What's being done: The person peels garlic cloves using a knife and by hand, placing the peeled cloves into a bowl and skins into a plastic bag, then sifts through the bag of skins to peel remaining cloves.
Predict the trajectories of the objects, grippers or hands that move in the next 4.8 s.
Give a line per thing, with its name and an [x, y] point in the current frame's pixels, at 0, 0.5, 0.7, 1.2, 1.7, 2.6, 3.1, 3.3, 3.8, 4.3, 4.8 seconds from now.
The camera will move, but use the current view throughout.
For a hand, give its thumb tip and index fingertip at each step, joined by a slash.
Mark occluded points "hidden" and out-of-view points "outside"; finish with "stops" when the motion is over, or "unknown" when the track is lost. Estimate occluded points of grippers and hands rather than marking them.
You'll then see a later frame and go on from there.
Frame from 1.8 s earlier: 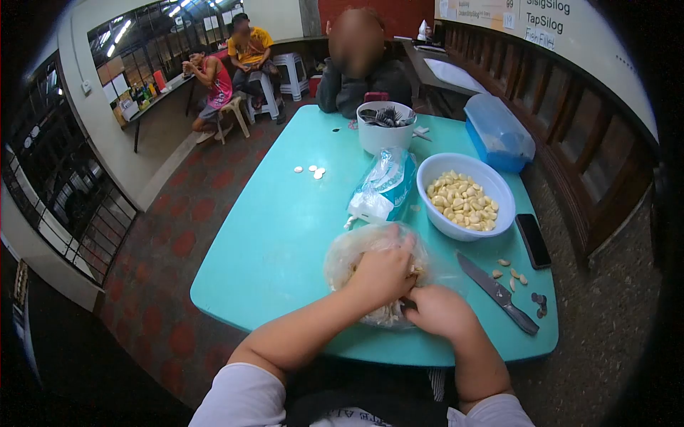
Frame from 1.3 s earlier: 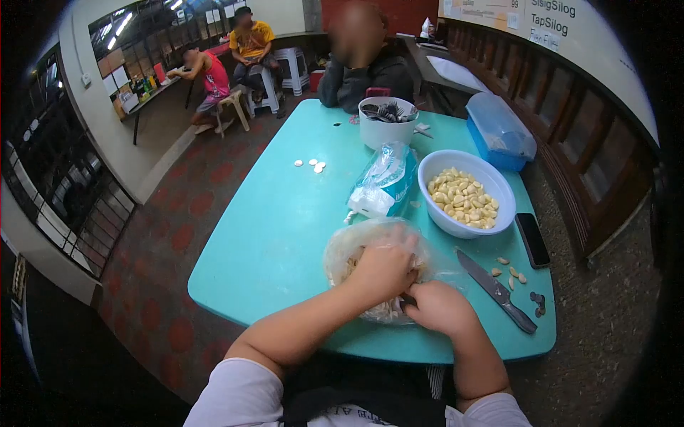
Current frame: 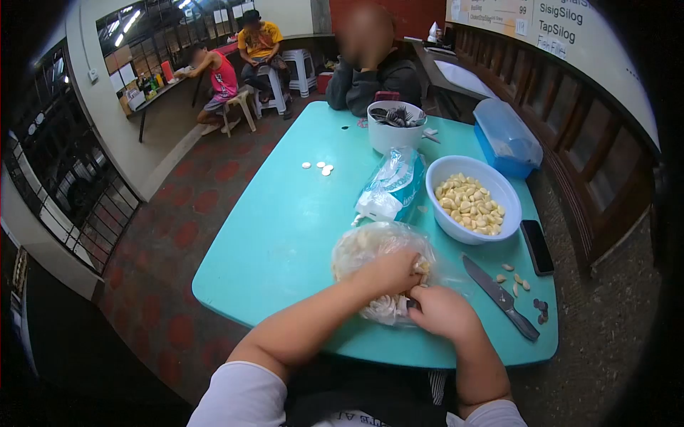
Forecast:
clear plastic bag of garlic skins: [381, 267] [381, 266] [380, 266] [385, 261] [386, 283] [394, 291] [401, 286] [401, 285] [399, 285] [395, 280] [408, 280]
left hand: [419, 278]/[408, 271] [418, 273]/[401, 271] [416, 276]/[402, 270] [424, 280]/[430, 253] [417, 299]/[426, 288] [408, 313]/[429, 309] [411, 313]/[426, 307] [406, 314]/[416, 300] [422, 288]/[419, 275] [415, 282]/[433, 262] [422, 282]/[437, 258]
right hand: [411, 312]/[418, 303] [406, 314]/[412, 300] [415, 311]/[419, 305] [435, 266]/[432, 256] [422, 263]/[417, 260] [426, 275]/[428, 271] [430, 271]/[434, 269] [429, 275]/[432, 268] [438, 278]/[425, 263] [438, 269]/[431, 254] [445, 269]/[439, 245]

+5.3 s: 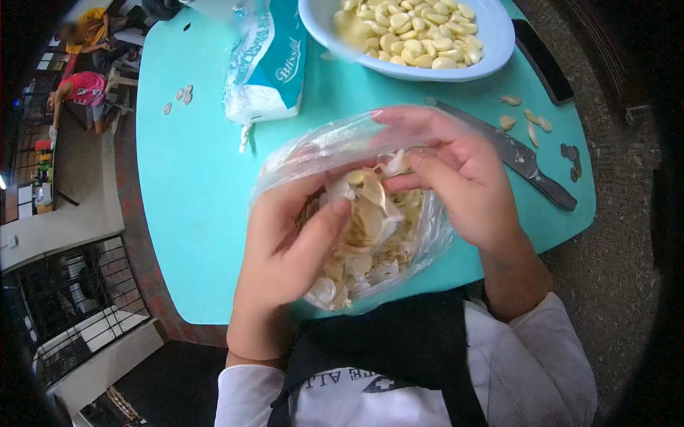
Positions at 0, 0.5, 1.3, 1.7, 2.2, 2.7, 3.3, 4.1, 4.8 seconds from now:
clear plastic bag of garlic skins: [358, 219] [357, 217] [362, 216] [368, 217] [380, 203] [363, 206] stops
unpeeled garlic clove: [507, 123] [507, 123] [507, 123] [507, 123] [507, 123] [508, 140] [508, 183] [406, 234] [469, 166]
small pale garlic clove: [357, 178] [353, 177] [382, 183] hidden hidden hidden hidden hidden hidden
left hand: [357, 205]/[363, 161] [342, 184]/[345, 155] [359, 200]/[366, 166] [367, 223]/[377, 190] [372, 224]/[377, 204] [381, 243]/[381, 201] [362, 254]/[372, 235] [398, 297]/[372, 277] [389, 250]/[361, 240]
right hand: [407, 162]/[377, 114] [390, 190]/[379, 159] [400, 179]/[402, 171] [398, 217]/[417, 208] [544, 162]/[538, 145] [521, 132]/[514, 124] [519, 186]/[515, 189] [398, 269]/[398, 175] [489, 169]/[449, 142]

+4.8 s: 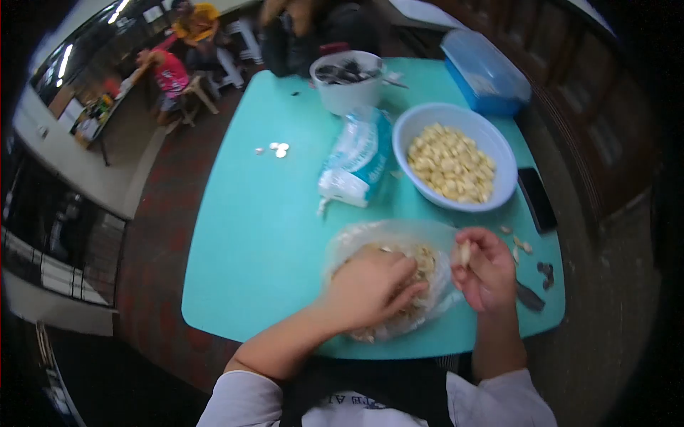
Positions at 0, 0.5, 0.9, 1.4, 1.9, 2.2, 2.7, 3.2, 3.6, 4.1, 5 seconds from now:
clear plastic bag of garlic skins: [393, 278] [393, 278] [393, 278] [393, 278] [393, 278] [393, 278] [393, 278] [383, 283] [379, 270] [370, 285] [370, 285]
large kitchen knife: [519, 290] [519, 290] [519, 290] [502, 274] [510, 290] [527, 272] [393, 262] [394, 256] [418, 186] [356, 272] [357, 277]
unpeeled garlic clove: [465, 253] [443, 260] [428, 280] [427, 271] [435, 285] [414, 274] [397, 249] [382, 227] [371, 211] [387, 236] hidden
left hand: [418, 286]/[404, 278] [385, 281]/[414, 264] [427, 280]/[434, 287] [427, 281]/[435, 264] [424, 293]/[438, 276] [406, 283]/[412, 271] [405, 277]/[406, 273] [386, 255]/[390, 236] [368, 220]/[363, 210] [387, 249]/[390, 237] [385, 254]/[394, 243]
right hand: [473, 245]/[458, 234] [449, 264]/[451, 255] [434, 284]/[437, 281] [519, 300]/[532, 277] [524, 324]/[535, 286] [521, 310]/[530, 273] [438, 304]/[431, 227] [412, 291]/[412, 244] [435, 238]/[431, 196] [380, 291]/[399, 228] [387, 300]/[402, 238]

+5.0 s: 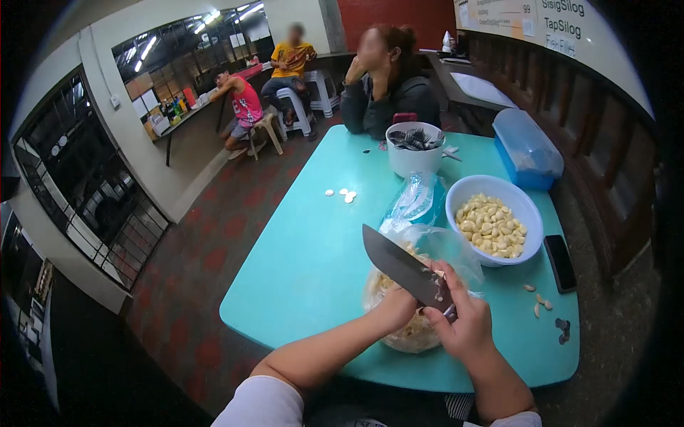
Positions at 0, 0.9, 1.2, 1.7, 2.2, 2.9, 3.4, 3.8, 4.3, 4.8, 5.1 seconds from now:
large kitchen knife: [415, 276] [431, 270] [444, 253] [452, 256] [448, 252] [451, 249] [449, 252] [449, 249] [472, 243] [462, 258] [438, 258]
unpeeled garlic clove: hidden [446, 276] [442, 273] [438, 272] [440, 272] [441, 275] [433, 271] [431, 261] stops
left hand: [431, 279]/[438, 274] [435, 282]/[442, 288] [436, 271]/[445, 286] [429, 258]/[434, 269] [441, 276]/[437, 265] [441, 278]/[437, 265] [436, 279]/[434, 264] [433, 269]/[433, 248] [430, 263]/[431, 252] [426, 257]/[428, 247] [431, 263]/[434, 255]
right hand: [428, 311]/[447, 261] [446, 308]/[444, 268] [462, 292]/[446, 269] [471, 283]/[440, 273] [460, 287]/[442, 264] [466, 280]/[440, 275] [459, 286]/[442, 266] [463, 283]/[443, 263] [484, 270]/[456, 254] [477, 274]/[458, 255] [448, 298]/[449, 261]

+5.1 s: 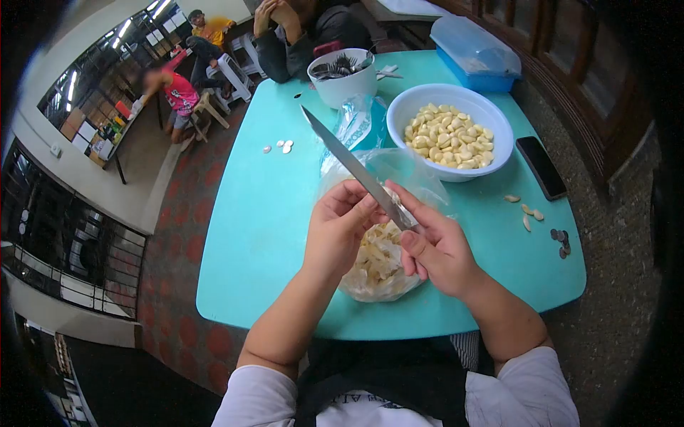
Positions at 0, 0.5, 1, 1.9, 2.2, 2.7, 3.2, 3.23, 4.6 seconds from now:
large kitchen knife: [374, 188] [359, 199] [402, 176] [398, 178] [403, 182] [428, 148] [427, 148] [429, 147] [446, 143]
unpeeled garlic clove: [372, 188] [378, 191] [379, 200] [359, 188] [361, 187] [384, 228] [389, 223] [391, 220] [399, 209]
left hand: [370, 196]/[373, 184] [372, 209]/[374, 191] [369, 200]/[374, 190] [357, 191]/[350, 183] [360, 189]/[354, 183] [383, 232]/[370, 206] [400, 229]/[387, 215] [399, 227]/[386, 213] [396, 216]/[392, 205]
right hand: [399, 236]/[392, 187] [395, 247]/[392, 194] [434, 201]/[396, 213] [433, 198]/[393, 193] [433, 190]/[384, 203] [400, 226]/[435, 142] [404, 227]/[422, 155] [405, 226]/[423, 155] [409, 219]/[436, 153]

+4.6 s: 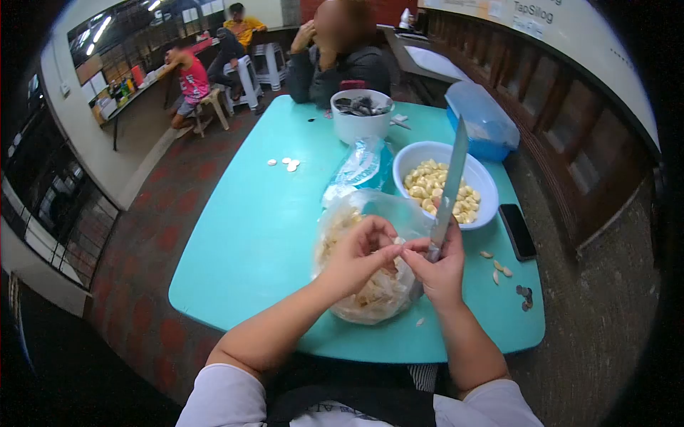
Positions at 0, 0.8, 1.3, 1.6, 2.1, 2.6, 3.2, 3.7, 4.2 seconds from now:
large kitchen knife: [448, 197] [406, 253] [365, 243] [367, 242] [392, 227] [367, 243] [404, 218] [371, 241] [377, 230]
unpeeled garlic clove: [399, 243] [382, 229] [381, 232] [382, 231] [382, 234] [380, 232] [384, 232] [381, 235] hidden
left hand: [397, 248]/[394, 238] [374, 229]/[379, 213] [371, 233]/[374, 220] [370, 231]/[372, 222] [376, 234]/[377, 223] [370, 234]/[371, 221] [376, 231]/[381, 220] [373, 239]/[377, 220] [376, 237]/[377, 220]
right hand: [405, 253]/[437, 204] [416, 270]/[408, 223] [387, 283]/[396, 228] [387, 282]/[396, 228] [411, 268]/[395, 233] [391, 281]/[395, 226] [425, 254]/[396, 233] [403, 282]/[390, 238] [405, 271]/[391, 238]

